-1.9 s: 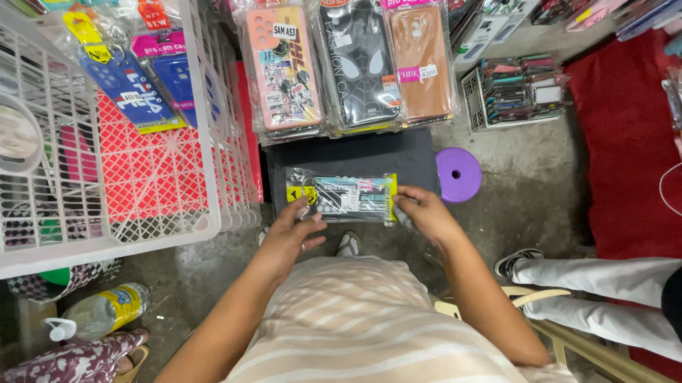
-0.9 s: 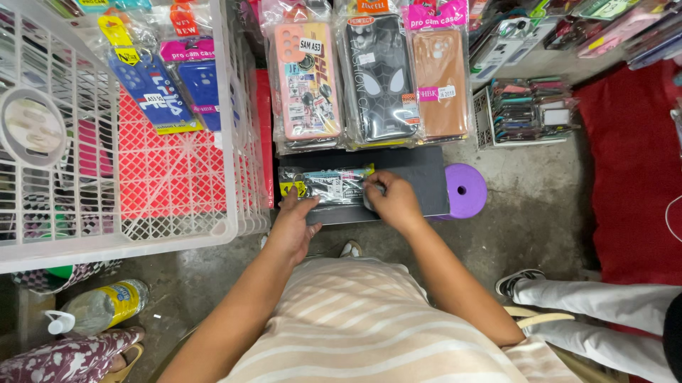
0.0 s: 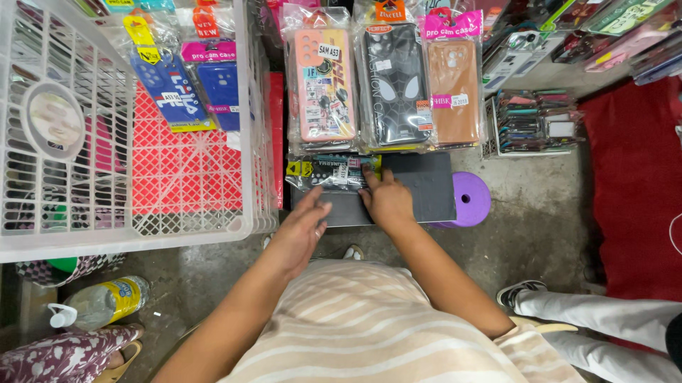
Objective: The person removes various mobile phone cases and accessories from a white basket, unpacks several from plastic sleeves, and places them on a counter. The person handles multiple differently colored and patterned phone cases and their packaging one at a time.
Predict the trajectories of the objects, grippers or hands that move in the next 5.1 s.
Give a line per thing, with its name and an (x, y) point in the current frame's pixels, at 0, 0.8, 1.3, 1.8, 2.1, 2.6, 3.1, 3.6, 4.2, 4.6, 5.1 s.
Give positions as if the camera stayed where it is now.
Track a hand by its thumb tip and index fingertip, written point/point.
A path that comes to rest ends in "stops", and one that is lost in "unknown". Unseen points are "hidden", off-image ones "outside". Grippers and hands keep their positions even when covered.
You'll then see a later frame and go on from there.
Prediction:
black and teal printed phone case in sleeve with yellow tag: (335, 173) (320, 167) stops
plain blue phone case in sleeve with pink header: (218, 89) (218, 89) (218, 89) (209, 82) (159, 51) (81, 96) (312, 205) (405, 194) (369, 217) (377, 219) (392, 221)
small grey wiping cloth: (368, 191) (201, 91) hidden hidden hidden outside (328, 187) (344, 197) (403, 174) (441, 192) (471, 187)
left hand: (324, 207)/(321, 189) (53, 14)/(103, 12) (155, 31)/(164, 21) (163, 42)/(148, 2) (134, 63)/(140, 30) outside (281, 180)/(326, 173) (360, 187)/(391, 189) (352, 172)/(393, 178) (356, 165)/(397, 177) (381, 189)/(409, 196)
right hand: (361, 193)/(366, 167) (186, 111)/(184, 77) (174, 32)/(172, 16) (174, 29)/(181, 28) (121, 11)/(120, 2) outside (295, 184)/(305, 121) (350, 194)/(349, 158) (408, 170)/(409, 142) (419, 184)/(423, 167) (448, 169)/(449, 167)

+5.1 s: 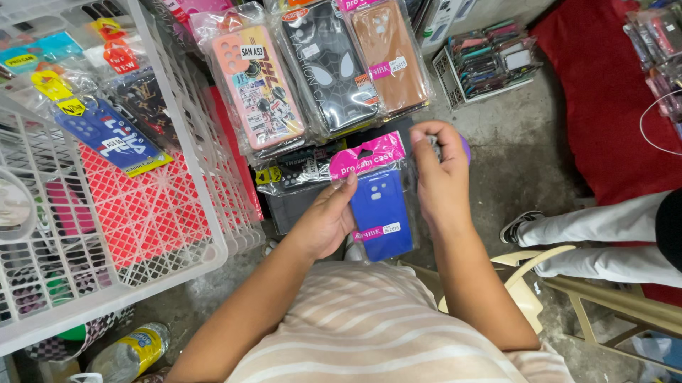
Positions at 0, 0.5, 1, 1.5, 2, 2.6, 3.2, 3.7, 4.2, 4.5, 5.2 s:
plain blue phone case in sleeve with pink header: (377, 202) (361, 209) (355, 193) (352, 202) (353, 207) (385, 225) (382, 201) (354, 205) (352, 205) (348, 202) (341, 193)
small grey wiping cloth: (435, 149) (348, 179) (356, 227) (392, 239) (412, 240) (450, 220) (327, 209) (381, 193) (420, 182) (408, 215) (400, 186)
left hand: (351, 175)/(381, 174) (338, 176)/(370, 175) (317, 172)/(353, 169) (315, 177)/(350, 175) (314, 182)/(344, 185) (339, 191)/(375, 190) (319, 187)/(358, 181) (308, 188)/(344, 179) (294, 184)/(332, 176) (288, 186)/(317, 181) (295, 193)/(286, 183)
right hand: (409, 138)/(409, 136) (367, 194)/(354, 183) (372, 248)/(355, 239) (392, 272)/(376, 264) (401, 252)/(401, 238) (441, 202)/(440, 192) (342, 229)/(322, 202) (369, 197)/(357, 170) (429, 166)/(423, 161) (394, 196)/(387, 193) (386, 179)/(378, 170)

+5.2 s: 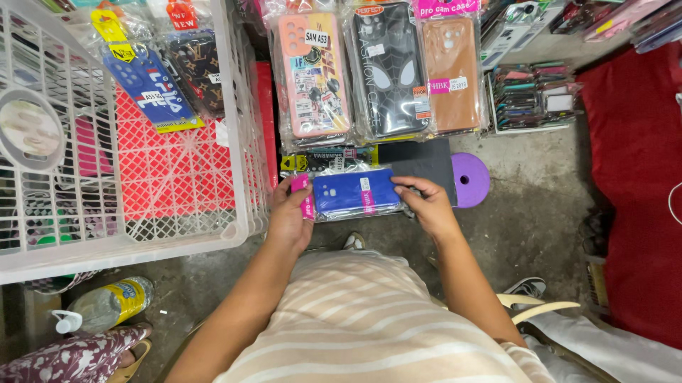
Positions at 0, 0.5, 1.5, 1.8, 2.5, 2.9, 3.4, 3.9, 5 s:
plain blue phone case in sleeve with pink header: (347, 194) (334, 172) (334, 177) (331, 171) stops
dark brown monogram phone case in sleeve with red tag: (198, 68) (198, 68) (198, 68) (198, 68) (198, 68) (198, 68) (169, 52) (127, 43) (296, 194)
small grey wiping cloth: (410, 202) (387, 177) (386, 178) (388, 189) outside hidden hidden hidden (227, 177)
left hand: (306, 186)/(298, 173) (305, 189)/(292, 173) (325, 197)/(292, 174) (305, 212)/(295, 183) outside outside outside (73, 44)/outside (293, 191)/(292, 117)
right hand: (399, 192)/(392, 182) (375, 175)/(378, 161) (375, 178)/(380, 163) (379, 190)/(377, 177) (139, 6)/outside outside outside outside (248, 160)/(230, 135)

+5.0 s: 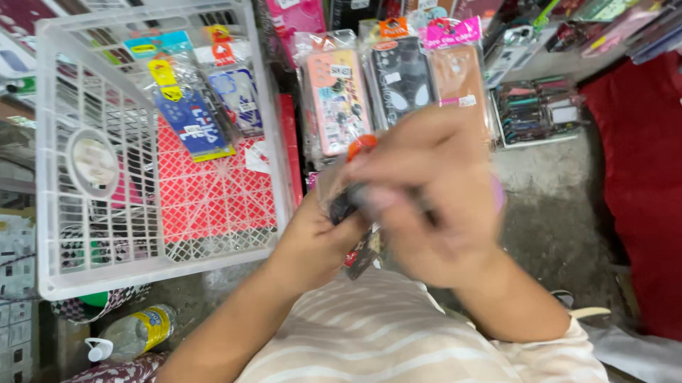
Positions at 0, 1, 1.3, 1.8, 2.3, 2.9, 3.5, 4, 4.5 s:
dark brown monogram phone case in sleeve with red tag: (357, 218) (382, 235) (385, 231) (388, 231) (380, 210) (361, 190) (429, 178) (396, 204) (399, 215)
small grey wiping cloth: (357, 200) hidden hidden (417, 187) (398, 217) (416, 263) (533, 240) (477, 235) (406, 210)
left hand: (373, 213)/(370, 151) (410, 237)/(421, 190) (413, 229)/(420, 181) (385, 172)/(412, 167) (371, 159)/(411, 166) (332, 142)/(361, 125) (378, 178)/(379, 130) (356, 164)/(391, 140) (396, 177)/(443, 169)
right hand: (372, 187)/(363, 167) (436, 183)/(431, 150) (454, 164)/(449, 144) (429, 203)/(427, 168) (408, 254)/(393, 233) (419, 294)/(419, 280) (526, 239)/(535, 232) (500, 229)/(489, 224) (407, 235)/(405, 211)

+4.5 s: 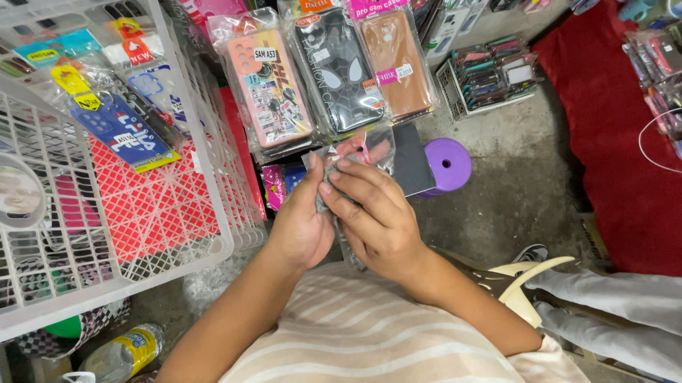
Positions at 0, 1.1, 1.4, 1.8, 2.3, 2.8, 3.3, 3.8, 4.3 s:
dark brown monogram phone case in sleeve with red tag: (354, 191) (351, 203) (347, 199) (359, 182) (352, 179) (327, 151) (305, 156) (298, 170) (370, 197)
small grey wiping cloth: (328, 186) (376, 146) (406, 163) (411, 190) (377, 151) (313, 206) (322, 244) (379, 218) (456, 237)
left hand: (309, 152)/(364, 136) (309, 150)/(361, 139) (293, 145)/(352, 125) (298, 163)/(340, 125) (327, 155)/(357, 147) (307, 146)/(346, 143) (280, 141)/(321, 131) (268, 155)/(310, 147) (303, 201)/(308, 164)
right hand: (338, 211)/(324, 187) (395, 161)/(382, 130) (410, 161)/(405, 137) (385, 193)/(381, 186) (392, 159)/(389, 126) (336, 240)/(314, 221) (333, 281)/(319, 270) (371, 246)/(372, 248) (437, 242)/(441, 223)

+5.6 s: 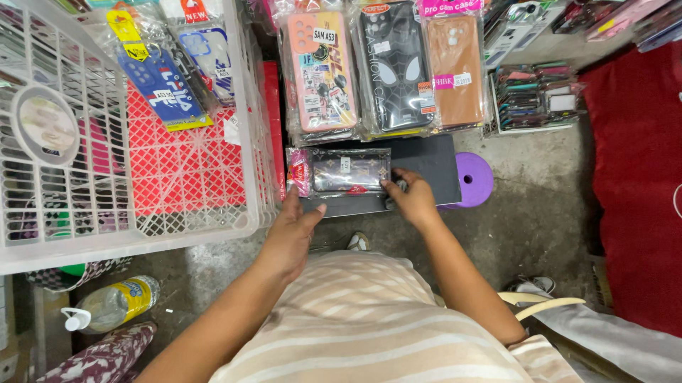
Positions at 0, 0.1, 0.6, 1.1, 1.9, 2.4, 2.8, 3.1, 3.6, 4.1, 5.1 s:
clear and blue Nike phone case in sleeve: (211, 60) (211, 60) (211, 60) (211, 60) (195, 64) (164, 44) (98, 6) (205, 96) (348, 182) (340, 199) (356, 195)
small grey wiping cloth: (396, 191) (408, 185) (357, 127) hidden hidden hidden outside (93, 135) (392, 212) (382, 178) (370, 139)
left hand: (318, 208)/(291, 189) (315, 214)/(301, 186) outside outside outside (68, 4)/outside outside (97, 146)/(90, 74) (367, 211)/(381, 169) (361, 212)/(376, 187) (330, 132)/(362, 127)
right hand: (386, 183)/(397, 171) (393, 183)/(406, 171) (333, 129)/(337, 113) outside (147, 23)/(146, 14) (119, 23)/(109, 12) outside (100, 110)/outside (362, 194)/(345, 150) (357, 166)/(340, 135) (380, 162)/(376, 126)

